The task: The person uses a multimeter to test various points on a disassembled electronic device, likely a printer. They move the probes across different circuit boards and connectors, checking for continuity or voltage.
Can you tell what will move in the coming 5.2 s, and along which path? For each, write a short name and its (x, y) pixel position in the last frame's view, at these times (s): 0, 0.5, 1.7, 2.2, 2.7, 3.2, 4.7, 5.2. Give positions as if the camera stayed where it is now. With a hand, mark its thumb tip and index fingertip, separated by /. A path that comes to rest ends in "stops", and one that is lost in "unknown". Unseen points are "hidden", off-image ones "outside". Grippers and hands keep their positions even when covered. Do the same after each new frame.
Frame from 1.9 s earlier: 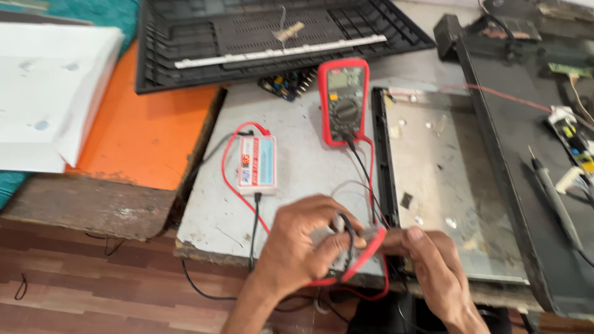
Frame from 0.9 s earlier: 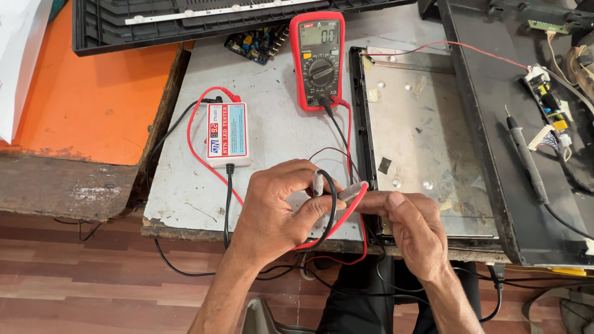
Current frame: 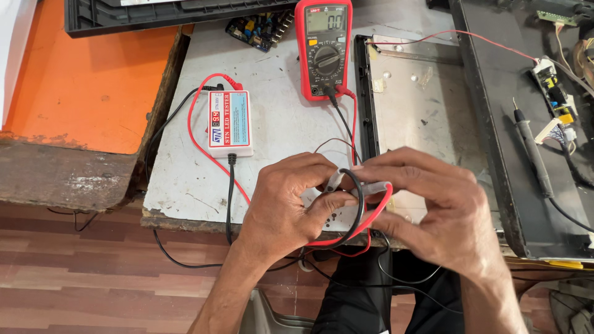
grey test probe with black lead: (333, 182) (336, 178) (213, 167) (352, 211) (383, 153) (283, 149) (279, 171) (279, 171)
grey test probe with red lead: (372, 189) (407, 170) (398, 200) (440, 215) (456, 195) (335, 170) (347, 191) (347, 191)
long thin red wire with white plug: (455, 31) (455, 31) (455, 31) (455, 31) (455, 31) (455, 31) (398, 67) (388, 72)
short thin red and black wire: (342, 140) (339, 139) (324, 143) stops
left hand: (357, 203)/(341, 187) (355, 200)/(349, 180) (244, 160)/(237, 149) (353, 192)/(374, 166) (374, 136)/(398, 105) (356, 124)/(373, 97) (499, 69)/(499, 66) (486, 59)/(485, 59)
right hand: (373, 213)/(368, 175) (405, 169)/(413, 151) (353, 206)/(345, 175) (358, 208)/(390, 183) (392, 207)/(395, 162) (309, 212)/(298, 191) (515, 96)/(530, 80) (515, 98)/(533, 79)

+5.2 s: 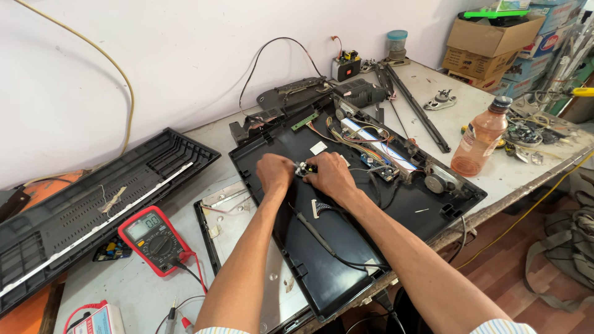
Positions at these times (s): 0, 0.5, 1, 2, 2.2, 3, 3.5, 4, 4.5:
grey test probe with black lead: (171, 322) (171, 322) (171, 322) (171, 322) (171, 322) outside (243, 322) (230, 316) (225, 315)
grey test probe with red lead: (188, 327) (188, 327) (188, 327) outside outside outside (232, 317) (216, 307) (210, 306)
long thin red wire with white plug: (243, 199) (222, 214) (186, 256) (154, 277) (155, 275) (159, 279) (171, 270) (173, 275) (175, 274)
left hand: (284, 164)/(284, 163) (255, 186)/(255, 185) (173, 329)/(174, 322) outside/(131, 323) outside/(129, 320) outside/(130, 325) outside/(162, 328) stops
right hand: (306, 180)/(307, 163) (301, 184)/(303, 167) (299, 190)/(298, 156) outside outside outside outside outside/(204, 325) outside/(199, 324)

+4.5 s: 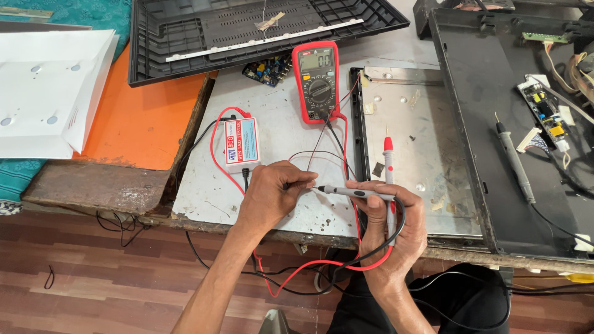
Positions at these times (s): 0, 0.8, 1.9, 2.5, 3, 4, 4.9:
grey test probe with black lead: (354, 193) (350, 190) (311, 174) (293, 184) (293, 180) (303, 181) (303, 178)
grey test probe with red lead: (390, 179) (383, 173) (336, 161) (353, 223) (350, 219) (335, 219) (333, 221)
left hand: (304, 183)/(314, 174) (304, 186)/(314, 175) (317, 184)/(313, 164) (317, 178)/(307, 165) (317, 178)/(307, 166) (315, 185)/(304, 171) (314, 183)/(308, 171)
right hand: (372, 197)/(380, 189) (364, 189)/(370, 182) (328, 176)/(328, 147) (346, 212)/(335, 206) (342, 207)/(332, 203) (325, 208)/(324, 207) (326, 210)/(325, 205)

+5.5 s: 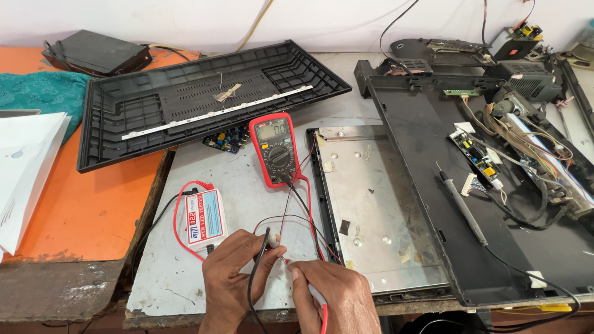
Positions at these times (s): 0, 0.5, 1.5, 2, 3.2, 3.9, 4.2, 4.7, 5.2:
grey test probe with black lead: (272, 240) (270, 241) (270, 243) (270, 242) (275, 246) (269, 245) (271, 243) (262, 251) (252, 258)
grey test probe with red lead: (307, 284) (308, 283) (315, 263) (314, 255) (299, 244) (296, 235) (294, 236) (284, 251) (276, 255)
black monitor back cover with electronics: (486, 173) (486, 173) (486, 173) (486, 173) (486, 173) (486, 173) (486, 173) (515, 172) (533, 160)
left hand: (282, 249)/(273, 236) (282, 248)/(274, 237) (282, 249)/(273, 238) (284, 248)/(277, 235) (284, 256)/(282, 242) (289, 257)/(284, 245) (292, 254)/(280, 251) (287, 257)/(279, 249) (278, 260)/(275, 250)
right hand: (297, 274)/(294, 271) (299, 274)/(294, 271) (302, 261)/(304, 256) (303, 255)/(305, 249) (290, 253)/(294, 232) (285, 253)/(291, 229) (377, 271)/(388, 248) (525, 293)/(516, 257) (573, 272)/(568, 241)

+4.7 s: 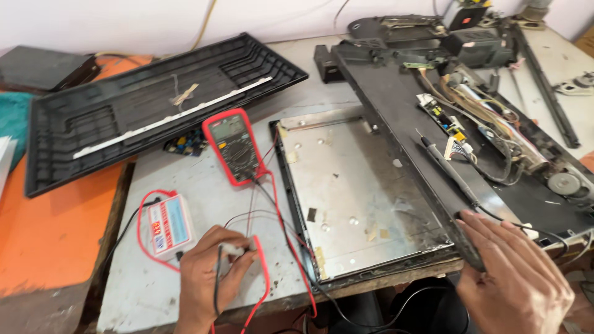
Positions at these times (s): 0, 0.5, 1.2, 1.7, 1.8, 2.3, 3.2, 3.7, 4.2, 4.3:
long thin red wire with white plug: (255, 184) (258, 176) (259, 189) (272, 193) (276, 194) (250, 177) (252, 180) (246, 180) stops
black monitor back cover with electronics: (459, 139) (480, 128) (473, 138) (405, 112) (403, 111) (414, 121) stops
left hand: (255, 253)/(245, 246) (253, 258)/(249, 248) (258, 277)/(262, 266) (268, 273)/(267, 267) (269, 271)/(268, 265) (259, 257)/(257, 249) (262, 260)/(261, 250) (256, 259)/(255, 247) stops
right hand: (480, 254)/(468, 221) (523, 227)/(515, 199) (456, 271)/(450, 248) (304, 202)/(308, 177) (293, 191)/(299, 170) (280, 109)/(274, 120) (269, 102)/(267, 126) (272, 102)/(267, 128) (276, 98)/(267, 123) (276, 99)/(267, 123)

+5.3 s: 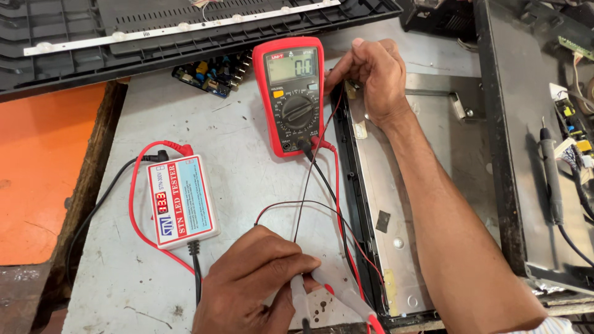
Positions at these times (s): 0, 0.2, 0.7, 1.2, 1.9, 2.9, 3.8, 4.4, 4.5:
grey test probe with black lead: (300, 299) (300, 297) (298, 300) (294, 301) (292, 301) hidden (275, 258) (284, 239) (284, 237)
grey test probe with red lead: (344, 294) (345, 291) (344, 292) (340, 296) (338, 295) hidden (306, 253) (318, 239) (319, 242)
long thin red wire with white plug: (313, 162) (314, 160) (314, 159) (315, 161) (314, 161) (311, 153) (315, 146) (345, 155) (346, 155)
black monitor back cover with electronics: (555, 130) (555, 130) (555, 130) (555, 130) (555, 130) (555, 130) (584, 127) outside outside
left hand: (283, 278)/(310, 259) (285, 278)/(311, 259) (287, 277)/(314, 261) (307, 278)/(312, 260) (312, 277)/(312, 259) (307, 279)/(311, 257) (306, 260)/(297, 251) (324, 258)/(317, 246) (325, 260)/(318, 246)
right hand: (362, 42)/(339, 81) (362, 42)/(344, 81) (358, 45)/(334, 82) (359, 43)/(333, 81) (356, 44)/(330, 80) (379, 29)/(338, 51) (375, 25)/(335, 49) (417, 43)/(399, 4) (433, 147)/(424, 83)

